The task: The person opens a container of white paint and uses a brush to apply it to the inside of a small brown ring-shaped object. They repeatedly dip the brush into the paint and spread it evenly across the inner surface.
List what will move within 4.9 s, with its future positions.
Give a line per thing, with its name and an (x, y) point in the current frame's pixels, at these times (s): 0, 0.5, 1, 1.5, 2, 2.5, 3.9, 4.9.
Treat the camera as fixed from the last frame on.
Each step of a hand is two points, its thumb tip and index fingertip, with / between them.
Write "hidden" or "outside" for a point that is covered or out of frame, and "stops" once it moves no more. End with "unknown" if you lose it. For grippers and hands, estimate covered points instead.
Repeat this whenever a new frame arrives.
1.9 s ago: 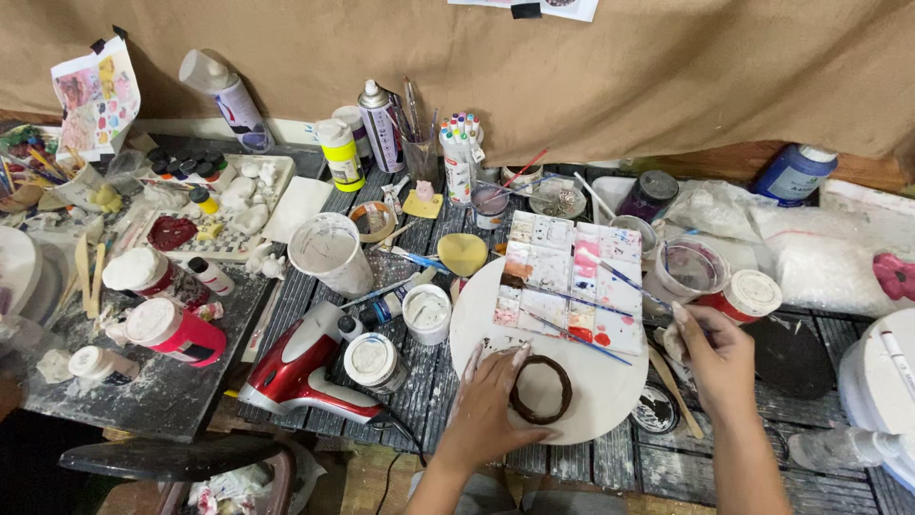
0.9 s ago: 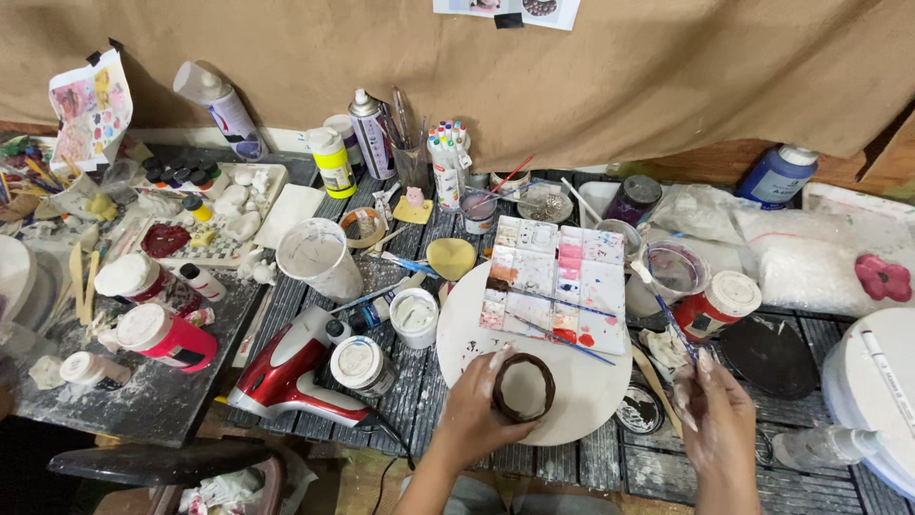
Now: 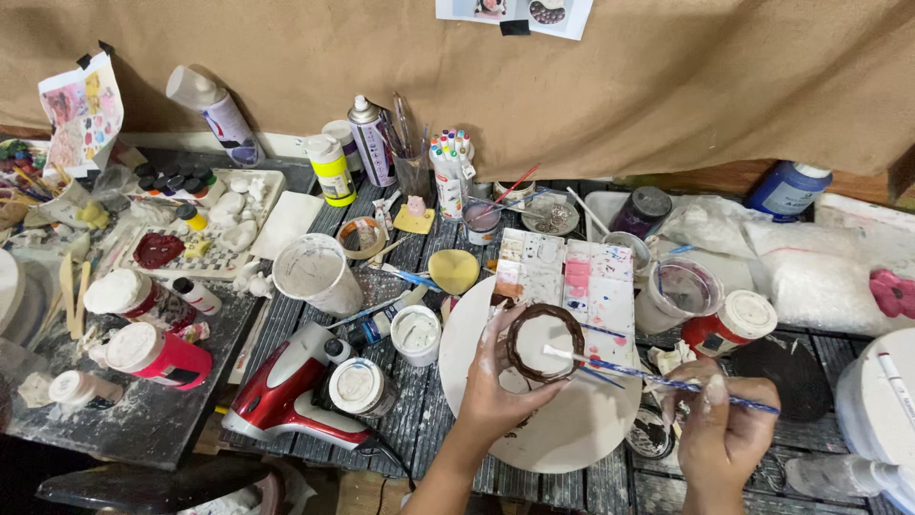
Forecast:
small brown-rimmed round pot: (545, 343) (541, 344) (534, 343) (526, 338) (524, 337) (525, 338) (526, 344) (533, 348)
blue paint-speckled paintbrush: (661, 381) (640, 375) (651, 386) (589, 400) (611, 412) (604, 409) (631, 370) (637, 365)
left hand: (563, 384)/(512, 303) (559, 385)/(500, 302) (556, 379)/(502, 305) (550, 377)/(497, 303) (546, 376)/(496, 301) (548, 378)/(497, 302) (547, 383)/(497, 310) (554, 387)/(508, 312)
right hand: (716, 389)/(723, 386) (679, 376)/(695, 377) (692, 397)/(708, 395) (618, 425)/(616, 418) (631, 419)/(638, 414) (628, 419)/(619, 414) (661, 371)/(670, 377) (673, 371)/(675, 370)

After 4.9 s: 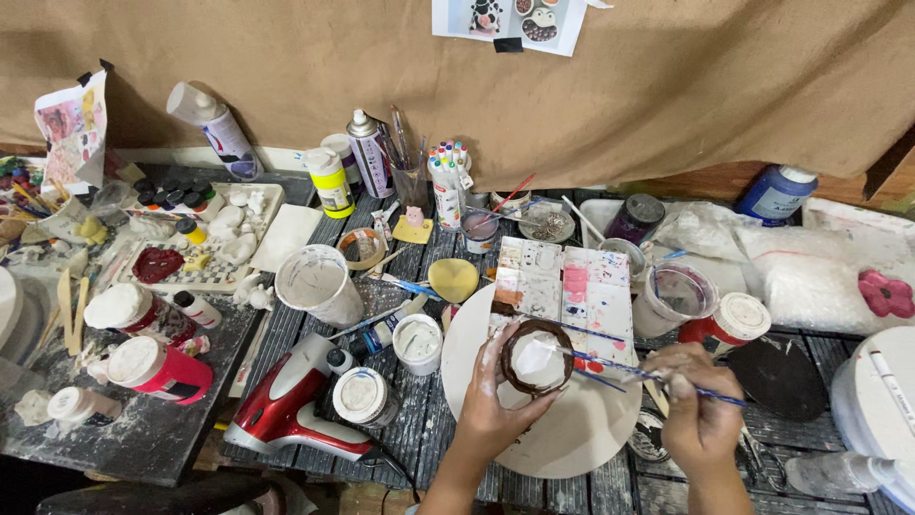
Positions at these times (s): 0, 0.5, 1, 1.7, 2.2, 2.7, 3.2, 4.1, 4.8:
right hand: (675, 378)/(677, 376) (661, 380)/(664, 374) (682, 346)/(686, 357) (677, 375)/(679, 377) (654, 369)/(655, 372) (664, 368)/(666, 369) (650, 377)/(652, 375) (658, 377)/(660, 371) (669, 380)/(676, 380)

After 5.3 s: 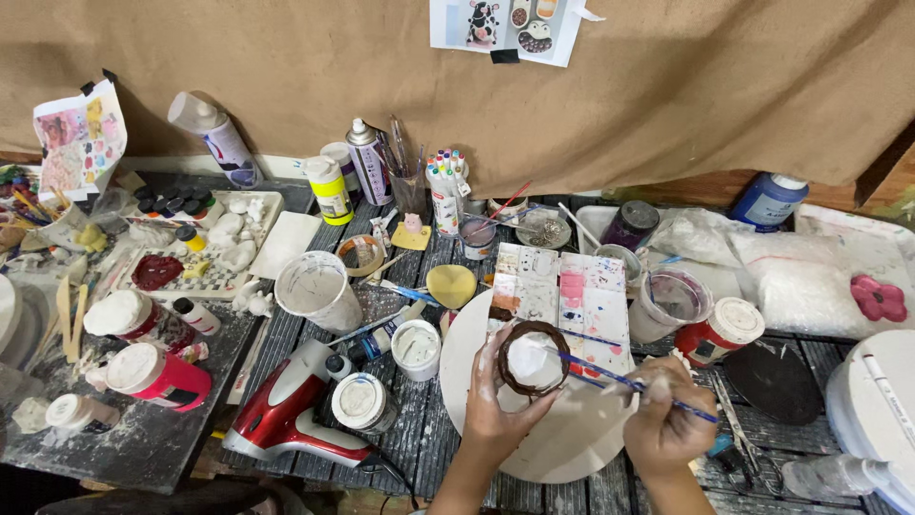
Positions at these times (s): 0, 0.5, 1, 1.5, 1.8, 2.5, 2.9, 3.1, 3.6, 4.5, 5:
blue paint-speckled paintbrush: (626, 382) (616, 390) (627, 384) (627, 404) (610, 417) (594, 411) (601, 414) (589, 419) (595, 418) (586, 418) (597, 429)
left hand: (557, 394)/(504, 326) (558, 392)/(501, 329) (554, 386)/(494, 332) (556, 386)/(498, 330) (552, 385)/(493, 325) (552, 389)/(499, 322) (552, 394)/(501, 323) (548, 401)/(502, 323) (545, 402)/(500, 322) stops
right hand: (656, 389)/(666, 393) (649, 390)/(658, 394) (656, 394)/(663, 395) (662, 404)/(668, 407) (626, 428)/(626, 430) (615, 434)/(613, 422) (626, 440)/(637, 432) (601, 442)/(609, 426) (611, 438)/(618, 426) (600, 439)/(613, 430) (617, 435)/(611, 430)

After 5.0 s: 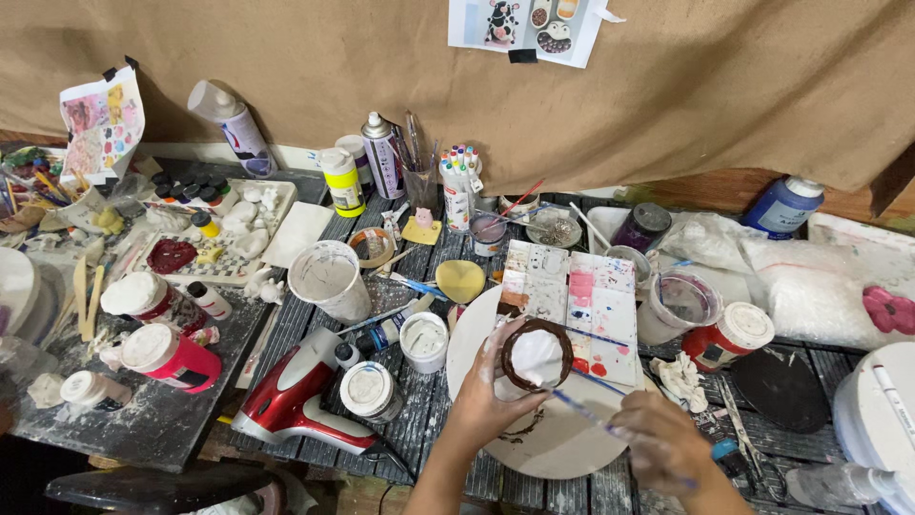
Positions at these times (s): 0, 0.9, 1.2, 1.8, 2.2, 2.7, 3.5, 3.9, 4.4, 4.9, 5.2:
blue paint-speckled paintbrush: (603, 425) (618, 393) (620, 394) (629, 398) (619, 399) (615, 396) (633, 401) (638, 403) (616, 409) (612, 402) (618, 389)
right hand: (624, 432)/(617, 426) (645, 391)/(642, 387) (640, 396)/(645, 389) (653, 404)/(655, 395) (643, 402)/(646, 391) (645, 407)/(651, 393) (667, 404)/(652, 408) (673, 413)/(673, 409) (646, 414)/(630, 416) (637, 405)/(647, 401) (647, 398)/(650, 392)

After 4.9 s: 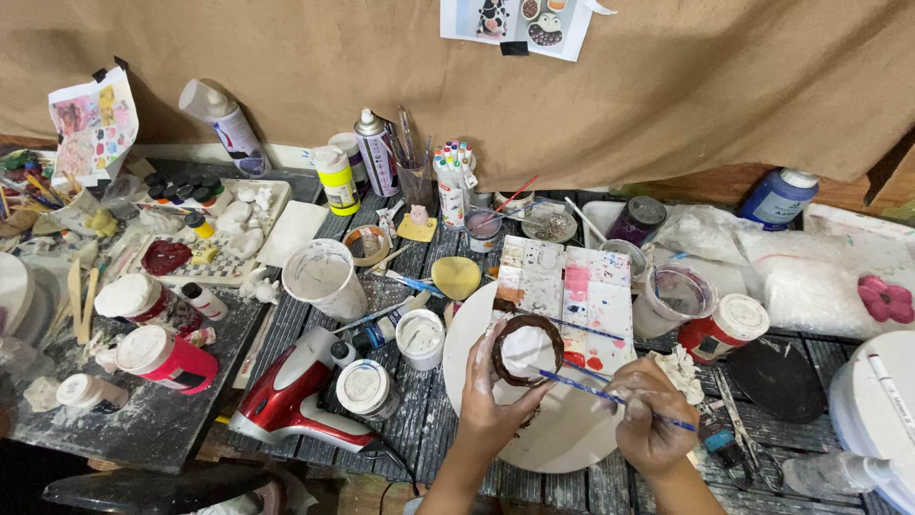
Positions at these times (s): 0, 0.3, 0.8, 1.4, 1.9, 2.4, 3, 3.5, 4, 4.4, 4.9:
blue paint-speckled paintbrush: (606, 396) (611, 383) (624, 405) (579, 418) (607, 362) (627, 363) (620, 378) (584, 427) (599, 411) (592, 425) (604, 412)
right hand: (630, 399)/(640, 395) (640, 391)/(643, 386) (647, 413)/(636, 404) (586, 444)/(602, 438) (649, 356)/(647, 357) (669, 363)/(670, 359) (653, 378)/(654, 377) (609, 462)/(614, 452) (622, 439)/(611, 434) (614, 451)/(613, 440) (623, 441)/(622, 440)

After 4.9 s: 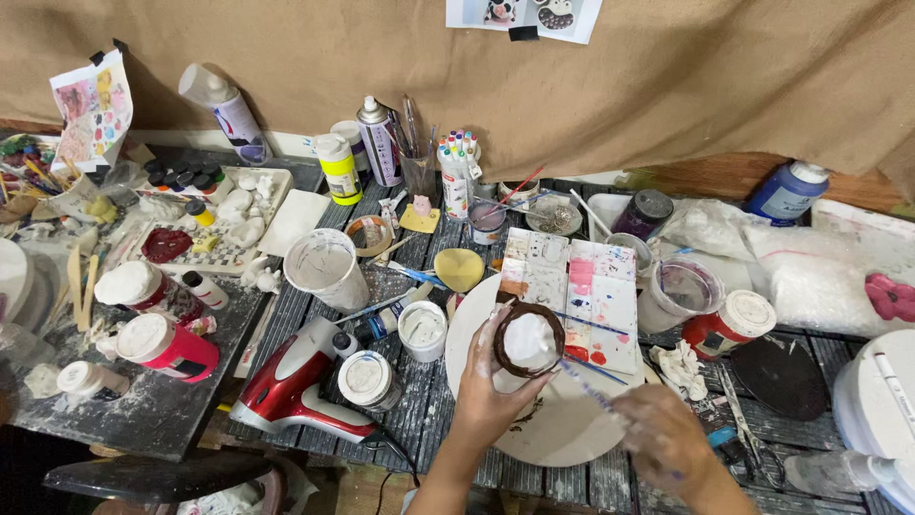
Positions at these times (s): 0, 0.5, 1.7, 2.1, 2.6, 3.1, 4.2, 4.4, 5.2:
small brown-rimmed round pot: (529, 340) (528, 341) (531, 343) (533, 345) (530, 345) (532, 346) (546, 360) (543, 360) (535, 347)
blue paint-speckled paintbrush: (609, 408) (612, 410) (595, 405) (579, 416) (627, 416) (596, 411) (634, 331) (629, 327) (606, 428)
left hand: (550, 377)/(500, 305) (548, 380)/(499, 308) (549, 381)/(504, 313) (550, 383)/(506, 312) (549, 385)/(505, 312) (549, 389)/(509, 310) (559, 405)/(526, 318) (556, 404)/(522, 316) (554, 392)/(500, 304)
right hand: (627, 437)/(627, 437) (638, 425)/(634, 420) (604, 439)/(614, 425) (592, 447)/(606, 434) (644, 426)/(646, 420) (623, 444)/(624, 429) (669, 305)/(667, 320) (663, 300)/(662, 314) (614, 450)/(633, 435)

